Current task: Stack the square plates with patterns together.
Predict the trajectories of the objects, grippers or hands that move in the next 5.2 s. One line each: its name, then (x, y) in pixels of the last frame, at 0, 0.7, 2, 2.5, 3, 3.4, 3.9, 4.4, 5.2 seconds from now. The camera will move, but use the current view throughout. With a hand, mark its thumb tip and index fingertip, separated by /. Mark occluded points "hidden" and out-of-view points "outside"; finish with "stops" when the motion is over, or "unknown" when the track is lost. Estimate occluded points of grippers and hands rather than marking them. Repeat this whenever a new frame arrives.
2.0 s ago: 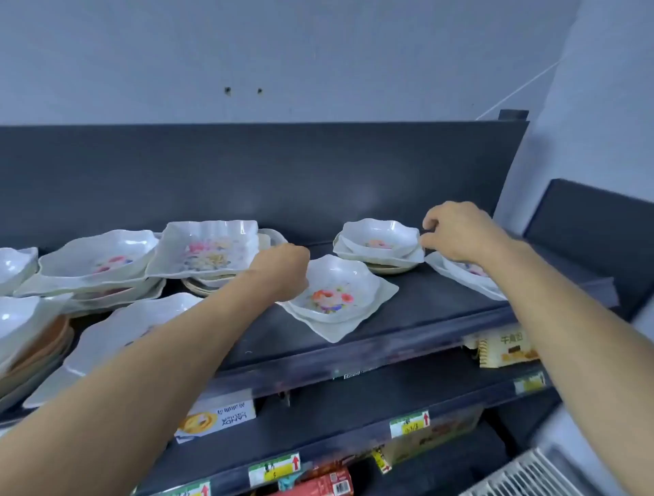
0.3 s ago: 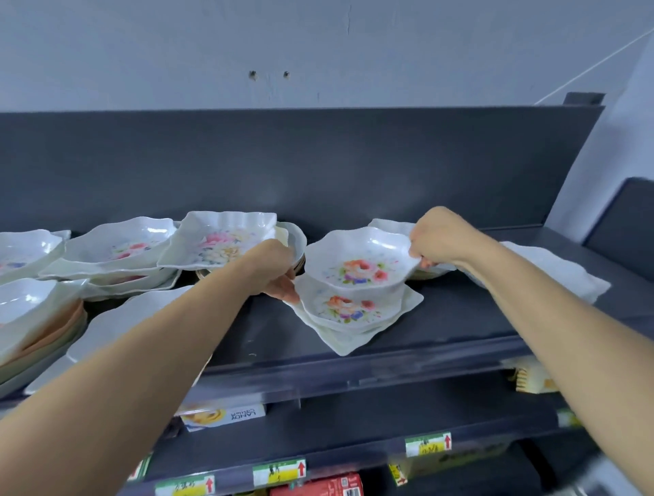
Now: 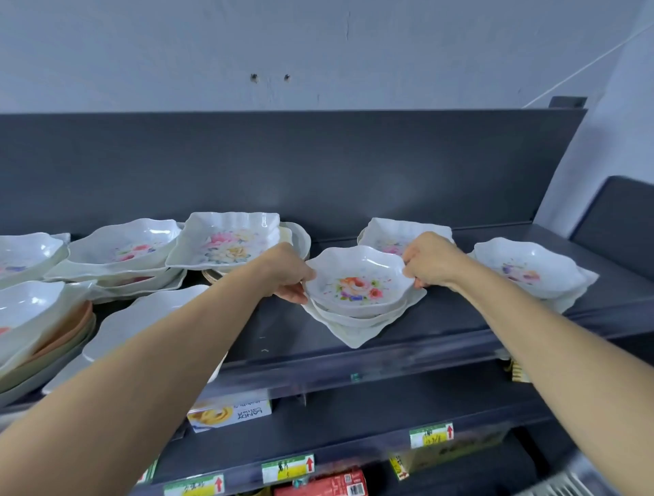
round scalloped floral bowl: (356, 316) (356, 316) (356, 316) (356, 316) (356, 316) (356, 316) (358, 322) (336, 284) (259, 283)
round scalloped floral bowl: (358, 281) (359, 283) (366, 298) (366, 298) (366, 298) (366, 298) (358, 312) (336, 277) (257, 275)
round scalloped floral bowl: (526, 269) (526, 269) (526, 269) (516, 223) (360, 276) (359, 277) (355, 278) (332, 246) (253, 241)
left hand: (312, 275)/(307, 281) (311, 274)/(308, 280) (299, 280)/(301, 283) (298, 277)/(307, 284) (312, 252)/(312, 279) (313, 283)/(314, 288) (309, 276)/(312, 286) (273, 233)/(274, 251) (107, 313)/(111, 314)
right hand: (411, 273)/(410, 272) (409, 280)/(411, 279) (572, 275)/(591, 265) (571, 243)/(567, 243) (419, 264)/(418, 265) (401, 277)/(403, 279) (405, 280)/(394, 288) (392, 247)/(384, 252) (315, 234)/(310, 239)

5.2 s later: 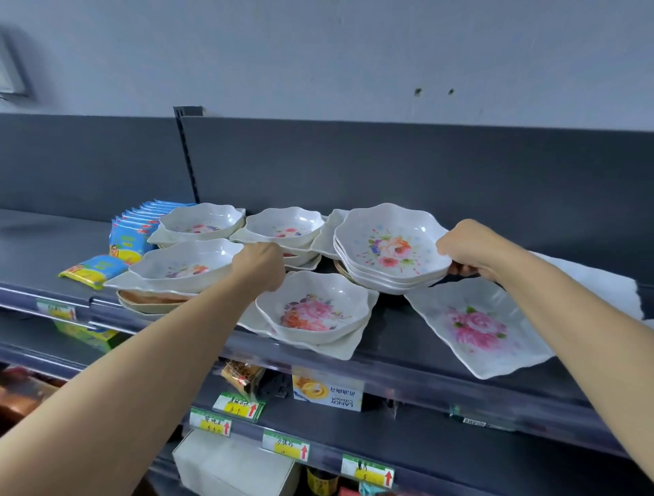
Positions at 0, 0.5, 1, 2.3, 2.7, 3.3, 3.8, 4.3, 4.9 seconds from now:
round scalloped floral bowl: (391, 283) (435, 270) (613, 285) outside outside hidden hidden hidden hidden
round scalloped floral bowl: (391, 276) (437, 263) (618, 277) outside outside hidden hidden hidden hidden
round scalloped floral bowl: (391, 243) (435, 230) (624, 243) outside outside hidden hidden hidden hidden
round bowl with pink and orange flowers: (312, 306) (315, 252) (472, 219) outside outside outside stops
square floral plate: (593, 284) (593, 284) (593, 284) (593, 284) (593, 284) (593, 284) outside outside outside
square plate with pink roses: (478, 327) (478, 327) (478, 327) (478, 327) (478, 327) (478, 327) (478, 327) (478, 327) (523, 330)
left hand: (266, 275)/(268, 277) (252, 234)/(255, 239) (407, 202)/(406, 201) outside outside outside (531, 258)/(530, 259) (460, 279)/(465, 274) (450, 282)/(455, 284)
right hand: (454, 250)/(448, 254) (500, 243)/(496, 250) outside outside outside outside (627, 290)/(652, 301) outside outside

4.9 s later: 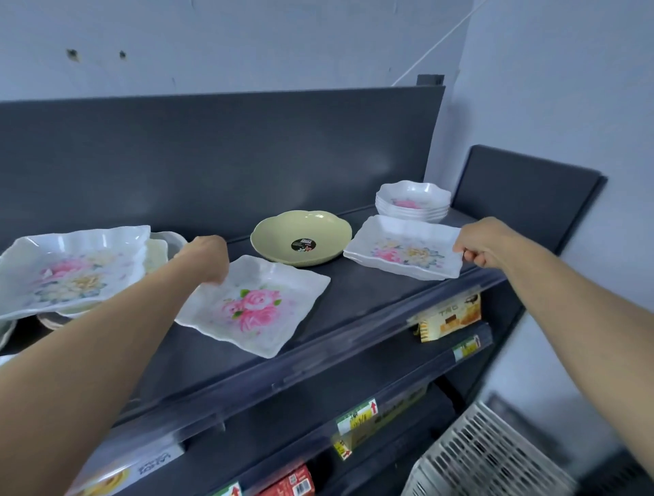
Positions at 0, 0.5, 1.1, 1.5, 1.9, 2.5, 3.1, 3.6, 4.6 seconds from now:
square plate with pink roses: (254, 305) (252, 298) (320, 241) (373, 240) (372, 233) stops
square floral plate: (72, 271) (72, 271) (72, 271) (72, 271) (72, 271) (72, 271) (72, 270) (72, 255) (335, 199)
square floral plate: outside outside outside outside outside outside outside outside (185, 287)
left hand: (209, 273)/(209, 275) (203, 263)/(191, 272) (261, 223)/(255, 222) (314, 222)/(316, 221) (335, 225)/(323, 231) (67, 266)/(68, 269) outside outside (131, 250)/(112, 262)
right hand: (465, 254)/(459, 250) (451, 248)/(446, 246) (433, 250)/(432, 251) (424, 204)/(425, 210) (405, 196)/(405, 207) (169, 235)/(179, 241) (150, 252)/(150, 254) (163, 242)/(156, 243) (395, 203)/(395, 193)

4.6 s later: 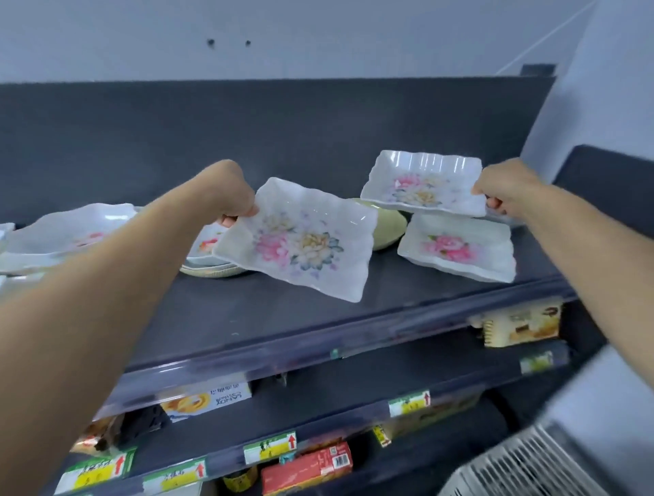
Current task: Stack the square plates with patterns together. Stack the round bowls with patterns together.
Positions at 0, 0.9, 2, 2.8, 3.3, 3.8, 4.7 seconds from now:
round scalloped floral bowl: (207, 245) (207, 245) (207, 245) (216, 233) (192, 200) (211, 186) (510, 163)
round scalloped floral bowl: (72, 231) (72, 231) (72, 231) (72, 231) (72, 231) (67, 221) (402, 155)
square floral plate: (425, 184) (472, 245) hidden hidden hidden hidden hidden
square floral plate: (299, 240) (382, 219) (456, 242) stops
left hand: (244, 209)/(233, 216) (334, 194)/(334, 196) (386, 201)/(378, 202) (19, 249)/(22, 253) (3, 244)/(12, 247) outside/(6, 242) (342, 166)/(354, 165)
right hand: (486, 194)/(490, 183) (527, 229)/(529, 236) (448, 176)/(452, 192) (266, 211)/(263, 217) (253, 183)/(249, 192) (278, 182)/(270, 185) (570, 164)/(561, 168)

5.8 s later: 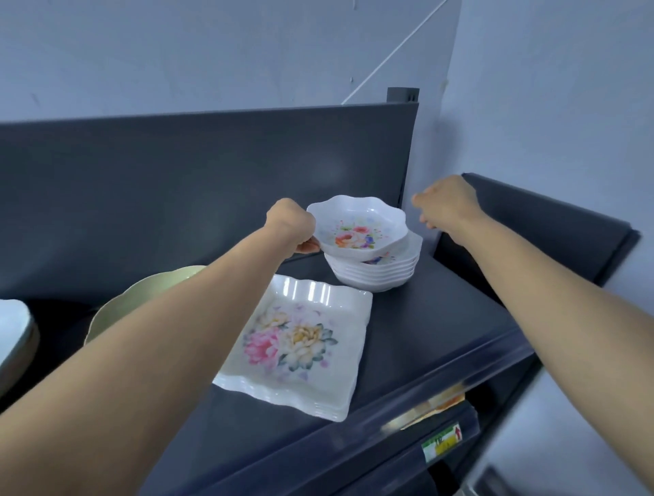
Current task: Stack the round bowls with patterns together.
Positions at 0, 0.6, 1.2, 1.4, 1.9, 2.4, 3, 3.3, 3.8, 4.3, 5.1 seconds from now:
round scalloped floral bowl: (357, 228) (367, 239) (367, 239) (367, 239) (367, 239) (367, 239) (367, 239) (367, 239) (367, 239) (367, 239) hidden
round scalloped floral bowl: hidden hidden hidden hidden hidden hidden hidden hidden outside (83, 228) (309, 208)
round scalloped floral bowl: outside outside outside outside outside outside outside outside outside (182, 238) (381, 230)
left hand: (299, 228)/(308, 232) (294, 234)/(292, 243) outside outside unknown
right hand: (422, 200)/(419, 203) (355, 200)/(360, 208) outside outside outside outside outside outside outside (273, 221)/(265, 228) (436, 225)/(431, 224)

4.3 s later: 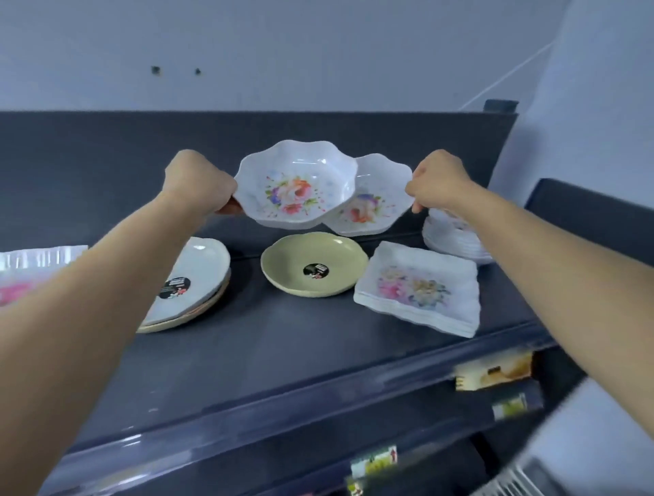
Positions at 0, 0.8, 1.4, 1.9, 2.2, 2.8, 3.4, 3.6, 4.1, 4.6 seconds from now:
round scalloped floral bowl: (295, 185) (424, 191) (463, 204) (458, 221) (458, 221) hidden hidden hidden hidden hidden
round scalloped floral bowl: (368, 196) (486, 212) (478, 230) (478, 230) hidden hidden hidden hidden hidden hidden
square plate with pink roses: (26, 278) (26, 278) (26, 278) (26, 278) (26, 278) (26, 278) (15, 285) (25, 283) (35, 272) (35, 234)
left hand: (220, 189)/(231, 191) (374, 187)/(382, 187) (422, 195)/(429, 197) (421, 204)/(423, 205) (343, 212)/(348, 207) (90, 276)/(86, 276) outside outside outside outside
right hand: (423, 192)/(414, 197) (531, 213)/(526, 212) (532, 184)/(529, 193) (500, 189)/(498, 196) (406, 187)/(407, 197) (222, 237)/(231, 245) (35, 280)/(48, 283) (48, 276)/(51, 277) (68, 256)/(60, 253) (76, 225)/(71, 225)

